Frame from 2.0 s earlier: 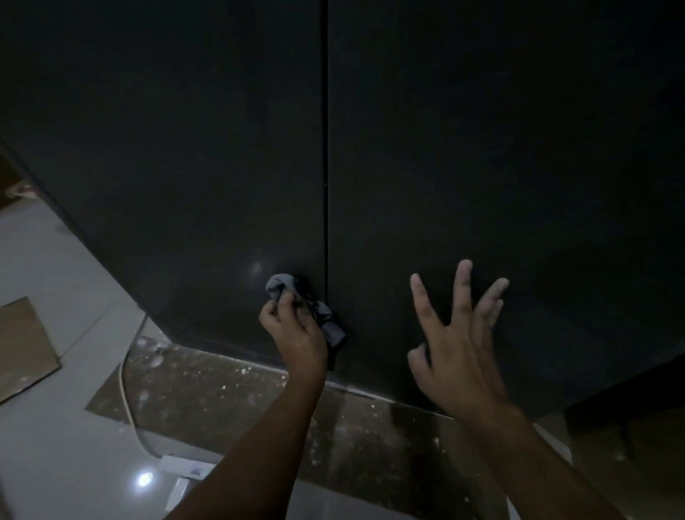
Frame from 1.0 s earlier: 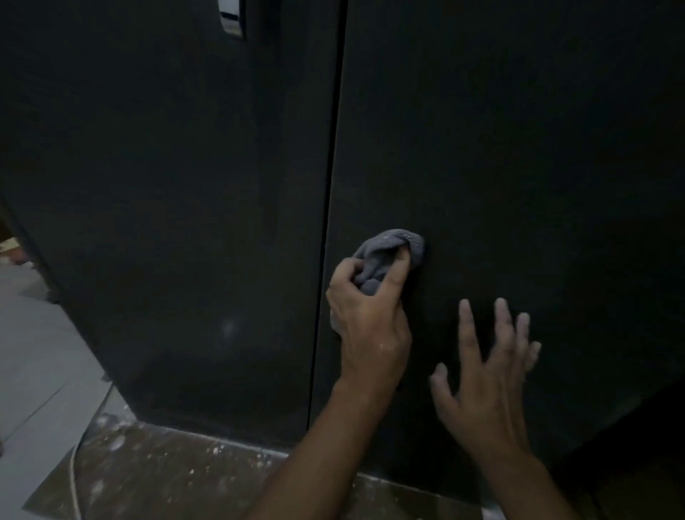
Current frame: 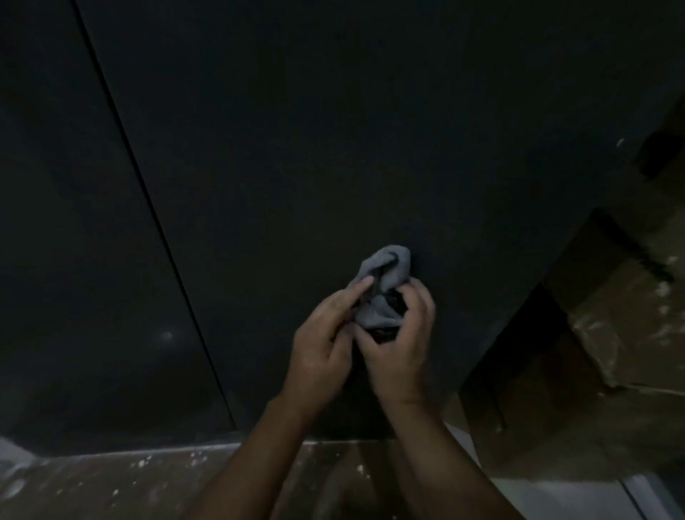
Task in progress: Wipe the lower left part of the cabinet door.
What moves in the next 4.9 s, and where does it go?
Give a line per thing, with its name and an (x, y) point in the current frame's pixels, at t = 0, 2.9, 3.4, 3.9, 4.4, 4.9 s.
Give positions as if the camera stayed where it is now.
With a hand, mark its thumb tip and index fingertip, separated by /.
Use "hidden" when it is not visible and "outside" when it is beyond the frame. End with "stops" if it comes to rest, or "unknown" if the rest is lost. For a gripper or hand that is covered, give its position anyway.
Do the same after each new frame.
gray and green cleaning cloth: (382, 289) (411, 419) (370, 409) (320, 398) (421, 392) (340, 384)
left hand: (349, 317)/(369, 279) (325, 394)/(351, 352) (276, 398)/(307, 364) (258, 403)/(291, 368) (258, 409)/(294, 370) (267, 408)/(273, 388)
right hand: (352, 323)/(395, 283) (436, 411)/(442, 410) unknown

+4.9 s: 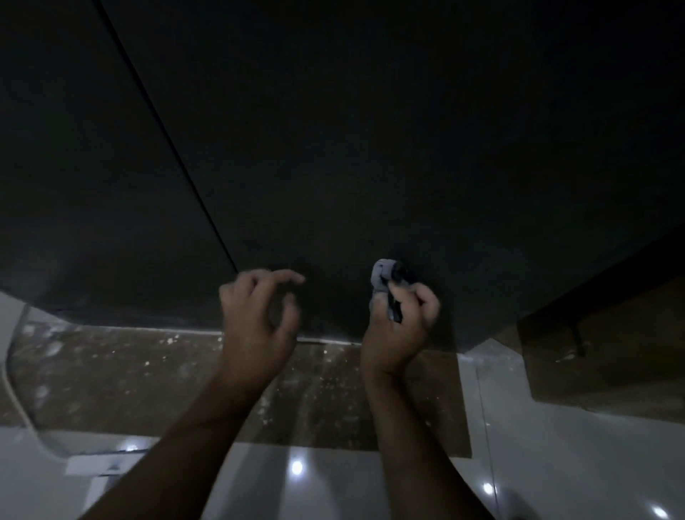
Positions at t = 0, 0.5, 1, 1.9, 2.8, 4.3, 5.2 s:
gray and green cleaning cloth: (387, 283) (305, 284) (297, 299) (267, 328) (193, 312) (17, 308) (188, 328)
left hand: (293, 301)/(301, 278) (299, 288)/(303, 293) (298, 303)/(290, 295) (254, 318)/(275, 317) (185, 310)/(180, 315) (10, 308)/(17, 310) (192, 324)/(181, 323)
right hand: (379, 294)/(386, 281) (289, 322)/(280, 306) (320, 328)/(298, 292) (327, 344)/(300, 287) (256, 380)/(232, 339) (170, 316)/(147, 288) (190, 323)/(164, 288)

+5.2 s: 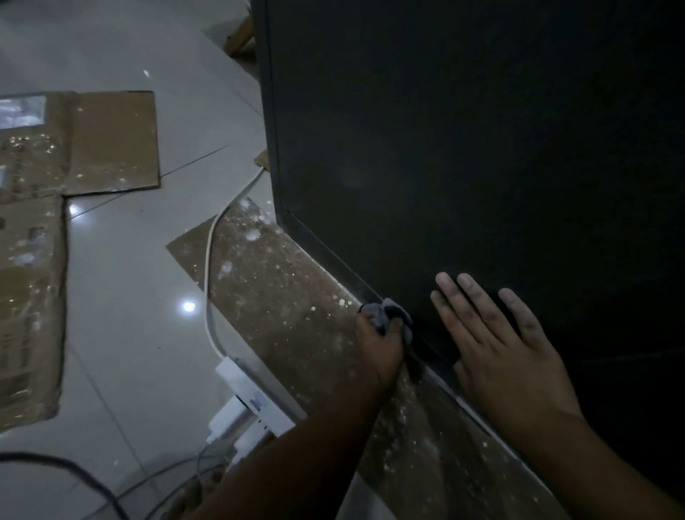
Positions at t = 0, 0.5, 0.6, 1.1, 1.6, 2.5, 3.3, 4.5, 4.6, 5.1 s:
gray and green cleaning cloth: (387, 317) (367, 291) (393, 319) (461, 387) outside hidden hidden hidden hidden hidden
left hand: (395, 317)/(383, 306) (370, 286)/(353, 287) (402, 317)/(385, 311) (458, 382)/(447, 371) outside unknown
right hand: (460, 355)/(448, 289) (525, 415)/(508, 333) (544, 422)/(527, 336) (620, 488)/(593, 406) outside unknown

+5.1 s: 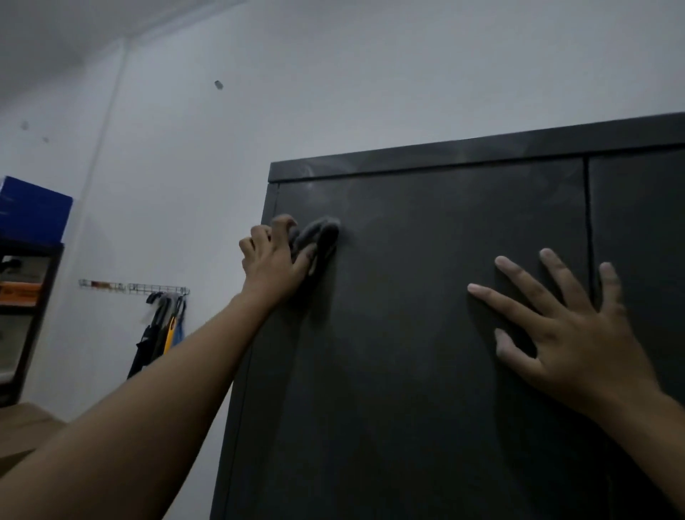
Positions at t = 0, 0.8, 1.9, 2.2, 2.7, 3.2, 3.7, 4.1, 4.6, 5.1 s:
gray and green cleaning cloth: (310, 241) (382, 230) (422, 467) (406, 407) outside outside (272, 447) (388, 519) outside (665, 441)
left hand: (310, 247)/(291, 227) (385, 244)/(378, 228) (427, 483)/(436, 461) (402, 413)/(398, 393) outside outside (272, 446)/(264, 422) (389, 519)/(371, 480) outside (666, 448)/(646, 426)
right hand: (500, 340)/(481, 283) (502, 340)/(483, 281) (508, 334)/(484, 284) (496, 347)/(484, 296) (496, 364)/(488, 315) (545, 485)/(520, 420) outside/(519, 467) outside outside outside

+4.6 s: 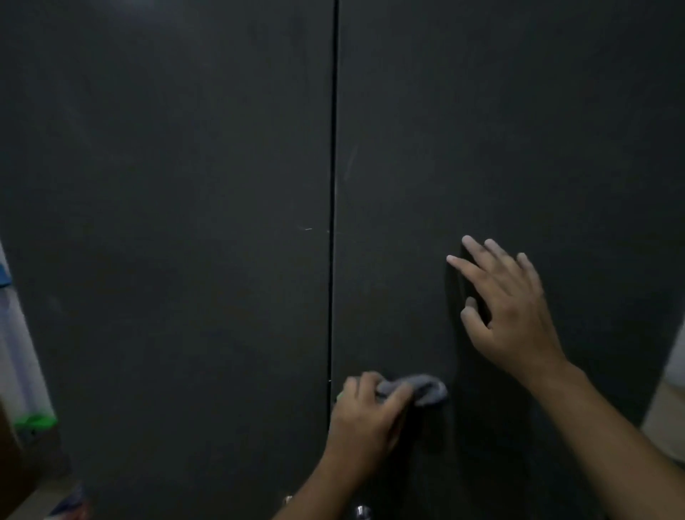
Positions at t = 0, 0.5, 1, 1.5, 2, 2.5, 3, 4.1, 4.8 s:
gray and green cleaning cloth: (401, 390) (370, 183) (399, 79) (512, 343) (679, 197) (514, 140) (470, 36) outside (472, 23)
left hand: (407, 412)/(412, 384) (368, 187)/(360, 174) (399, 78)/(387, 64) (514, 351)/(524, 340) (664, 200)/(675, 185) (464, 125)/(472, 86) (404, 100)/(400, 62) (301, 186)/(321, 130) (371, 88)/(375, 22)
right hand: (473, 303)/(455, 254) (502, 300)/(476, 258) (566, 247)/(545, 203) (644, 249)/(647, 205) (582, 299)/(656, 218) (499, 192)/(499, 138) (494, 61)/(465, 41) outside (473, 56)/outside

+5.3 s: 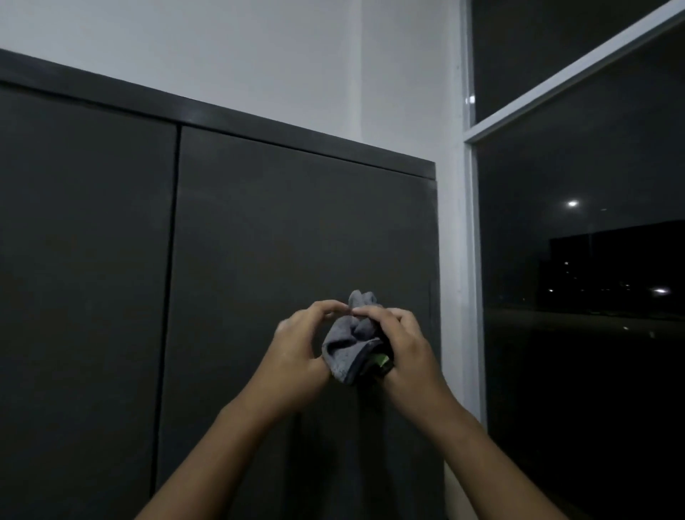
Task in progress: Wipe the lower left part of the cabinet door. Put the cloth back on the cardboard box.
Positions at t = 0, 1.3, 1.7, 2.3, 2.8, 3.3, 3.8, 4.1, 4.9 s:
gray and green cleaning cloth: (358, 341) (420, 174) (474, 208) (505, 354) (453, 421) (392, 481) outside outside (452, 511)
left hand: (351, 347)/(352, 313) (380, 311)/(384, 264) (420, 301)/(431, 272) (509, 349)/(486, 340) (468, 395)/(453, 400) (372, 424)/(388, 436) (319, 474)/(341, 477) (370, 486)/(333, 448) (418, 471)/(417, 486)
right hand: (368, 354)/(357, 310) (428, 184)/(418, 172) (472, 204)/(471, 190) (497, 343)/(487, 340) (451, 382)/(441, 392) (401, 438)/(379, 418) (371, 476)/(369, 464) (420, 508)/(398, 443) (461, 468)/(464, 469)

